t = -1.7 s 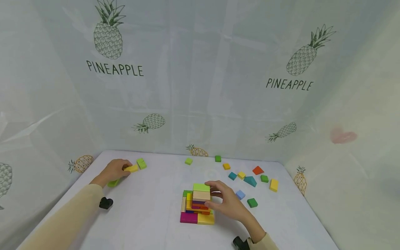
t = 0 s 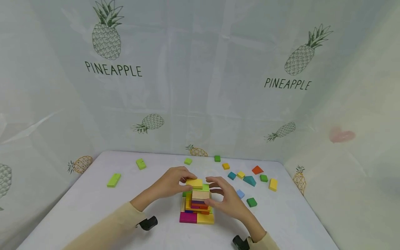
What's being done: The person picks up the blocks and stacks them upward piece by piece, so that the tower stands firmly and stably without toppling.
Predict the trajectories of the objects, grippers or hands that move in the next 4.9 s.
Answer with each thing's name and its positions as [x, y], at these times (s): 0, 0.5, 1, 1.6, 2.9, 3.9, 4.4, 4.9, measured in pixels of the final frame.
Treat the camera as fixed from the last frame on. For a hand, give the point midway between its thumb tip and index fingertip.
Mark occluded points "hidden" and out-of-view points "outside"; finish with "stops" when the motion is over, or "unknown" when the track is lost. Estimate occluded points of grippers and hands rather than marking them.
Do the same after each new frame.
lime green rectangular block: [141, 164] [141, 164] [141, 164] [141, 164] [141, 164] [142, 167] [144, 171] [158, 173]
left hand: [195, 187] [201, 188] [200, 190] [200, 190] [148, 160] [142, 170] [143, 173] [156, 177]

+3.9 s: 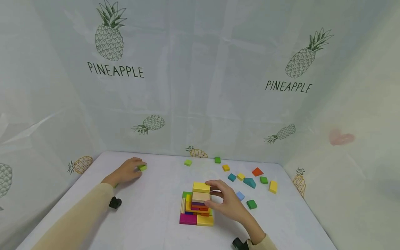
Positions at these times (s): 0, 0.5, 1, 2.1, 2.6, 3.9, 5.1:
lime green rectangular block: [143, 168] [145, 171] [159, 174] [196, 193] [201, 195] stops
left hand: [142, 170] [144, 174] [157, 177] [196, 197] [200, 199] [186, 167] [183, 171]

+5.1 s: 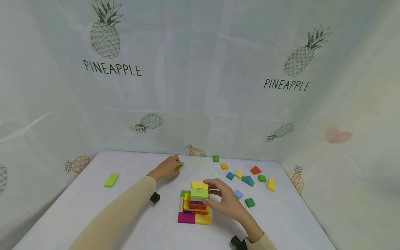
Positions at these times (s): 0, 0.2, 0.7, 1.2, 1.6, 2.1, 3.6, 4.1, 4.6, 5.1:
lime green square block: [181, 167] [177, 168] [180, 171] [191, 179] [195, 183] stops
left hand: [181, 170] [177, 170] [180, 174] [192, 183] [197, 185] stops
right hand: [203, 194] [203, 194] [203, 194] [203, 194] [204, 194] [204, 194] [203, 194] [214, 185] [220, 167] [218, 164]

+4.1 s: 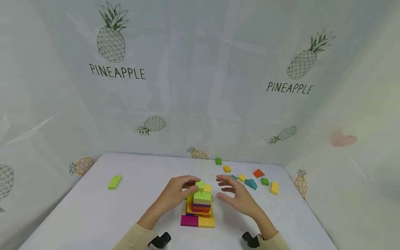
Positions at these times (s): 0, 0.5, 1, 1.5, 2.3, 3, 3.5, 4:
green square block: [218, 161] [218, 161] [218, 161] [218, 162] [217, 168] [216, 180] [212, 180] [207, 186]
right hand: [217, 188] [223, 169] [221, 167] [219, 167] [217, 172] [217, 181] [211, 183] [207, 189]

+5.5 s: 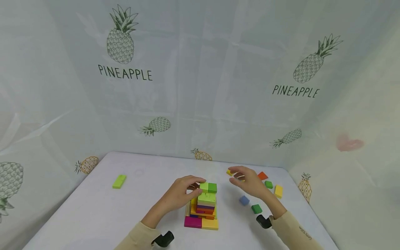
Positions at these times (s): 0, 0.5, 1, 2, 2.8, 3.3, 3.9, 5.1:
golden yellow square block: [230, 172] [230, 172] [230, 172] [224, 175] [225, 177] [211, 193] [208, 194] [203, 194]
right hand: [230, 177] [232, 175] [231, 176] [226, 179] [225, 181] [210, 198] [209, 201] [205, 201]

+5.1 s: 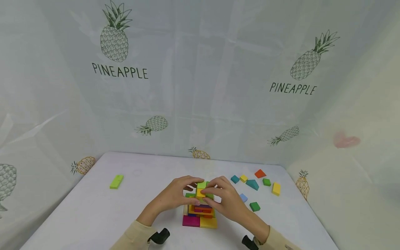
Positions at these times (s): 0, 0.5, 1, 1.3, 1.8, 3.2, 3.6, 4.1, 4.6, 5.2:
teal square block: [235, 179] [235, 179] [235, 179] [235, 179] [234, 181] [213, 193] [211, 195] stops
right hand: [203, 200] [224, 182] [236, 181] [235, 182] [235, 185] [213, 198] [211, 197] [209, 196] [208, 196] [226, 185]

